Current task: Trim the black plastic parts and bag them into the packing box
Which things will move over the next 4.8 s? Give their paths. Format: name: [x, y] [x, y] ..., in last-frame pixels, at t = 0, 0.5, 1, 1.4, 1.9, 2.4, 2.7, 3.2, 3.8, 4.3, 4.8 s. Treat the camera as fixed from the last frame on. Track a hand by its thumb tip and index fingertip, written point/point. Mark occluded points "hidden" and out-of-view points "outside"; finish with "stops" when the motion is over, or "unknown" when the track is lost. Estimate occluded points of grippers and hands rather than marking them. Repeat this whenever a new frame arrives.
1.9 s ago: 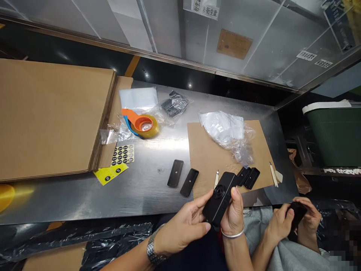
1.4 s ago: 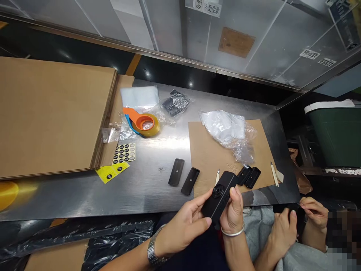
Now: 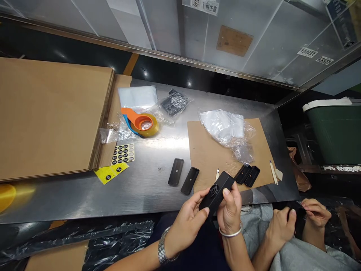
black plastic shell: [217, 195] [217, 195] [214, 195] [214, 196] [214, 196] [216, 196] [216, 195] [222, 195] [227, 197] [226, 199] [223, 200]
left hand: [211, 207]/[214, 190] [209, 205]/[213, 191] [206, 191]/[211, 194] [208, 194]/[210, 195] [207, 195]/[209, 195] [210, 206]/[211, 193] [213, 210]/[214, 194] [216, 202]/[217, 194] [223, 226]/[226, 195] [220, 229]/[224, 196] [217, 217]/[223, 195]
right hand: [225, 189]/[227, 175] [225, 186]/[224, 178] [218, 188]/[224, 176] [221, 184]/[221, 178] [220, 186]/[222, 177] [221, 186]/[222, 177] [222, 184]/[222, 177] [226, 186]/[228, 175] [235, 184]/[233, 178] [233, 186]/[232, 180] [230, 189]/[233, 179]

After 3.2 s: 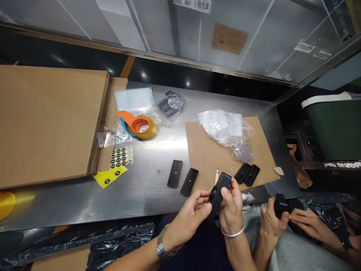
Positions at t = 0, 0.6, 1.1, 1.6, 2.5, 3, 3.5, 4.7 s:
black plastic shell: [219, 197] [226, 199] [224, 202] [221, 203] [215, 200] [212, 199] [202, 193] [158, 173]
left hand: [213, 205]/[214, 196] [221, 229]/[223, 197] [217, 232]/[222, 198] [214, 220]/[220, 197] [213, 230]/[211, 194] [210, 226]/[207, 193] [187, 200]/[202, 199] [156, 180]/[150, 174]
right hand: [223, 188]/[225, 176] [233, 185]/[231, 179] [231, 187]/[230, 181] [227, 191]/[230, 180] [235, 194]/[229, 189] [215, 201]/[217, 180] [206, 195]/[209, 177] [235, 181]/[235, 179]

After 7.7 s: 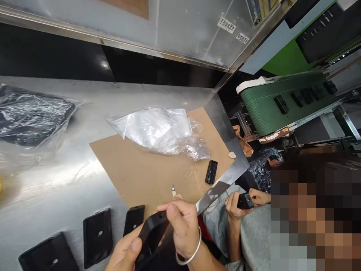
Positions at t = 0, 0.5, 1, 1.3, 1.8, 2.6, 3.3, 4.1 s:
black plastic shell: [152, 236] [157, 235] [152, 240] [153, 240] outside outside outside outside
left hand: [142, 238]/[160, 228] [147, 237]/[162, 224] [142, 243]/[159, 230] [143, 249]/[154, 220] outside/[162, 264] outside outside outside
right hand: [170, 206]/[156, 212] [171, 210]/[163, 209] [170, 208]/[158, 215] [167, 215]/[158, 218] [174, 242]/[167, 236] outside outside [170, 266]/[158, 258]

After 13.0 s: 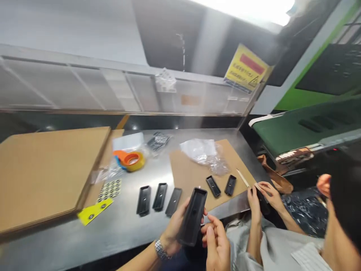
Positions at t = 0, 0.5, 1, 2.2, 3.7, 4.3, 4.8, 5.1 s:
black plastic shell: [193, 217] [163, 202] [151, 198] [150, 198] [138, 191] [153, 188] [171, 184] [191, 180]
cream-handled trimming knife: hidden [180, 184] [180, 184] [180, 184] [166, 195] [166, 197] [179, 192] [200, 193]
left hand: [194, 198]/[205, 210] [162, 189]/[173, 192] [147, 187]/[159, 190] [144, 187]/[158, 190] [130, 184]/[146, 181] [147, 182]/[160, 182] [166, 176]/[176, 178] [187, 174]/[195, 177]
right hand: [210, 227]/[207, 218] [180, 192]/[181, 187] [162, 205]/[161, 202] [159, 212]/[160, 210] [173, 208]/[172, 193] [172, 211]/[173, 200] [182, 204]/[185, 197] [202, 205]/[203, 198]

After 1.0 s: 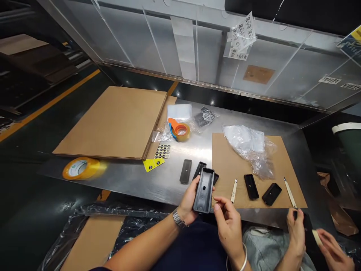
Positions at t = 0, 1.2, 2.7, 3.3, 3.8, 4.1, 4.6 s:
black plastic shell: [204, 190] [205, 192] [195, 180] [206, 179] [222, 180] [241, 183] [259, 195]
cream-handled trimming knife: [234, 192] [234, 192] [227, 205] [224, 206] [236, 206] [256, 213] [270, 227]
left hand: [201, 177]/[212, 184] [199, 177]/[213, 186] [189, 169]/[203, 172] [201, 169]/[212, 174] [218, 169]/[227, 175] [238, 174]/[246, 180] [256, 184]/[264, 193]
right hand: [216, 206]/[213, 200] [212, 212]/[211, 208] [225, 214]/[226, 195] [224, 217]/[224, 202] [236, 215]/[236, 203] [254, 222]/[254, 212] [268, 234]/[266, 226]

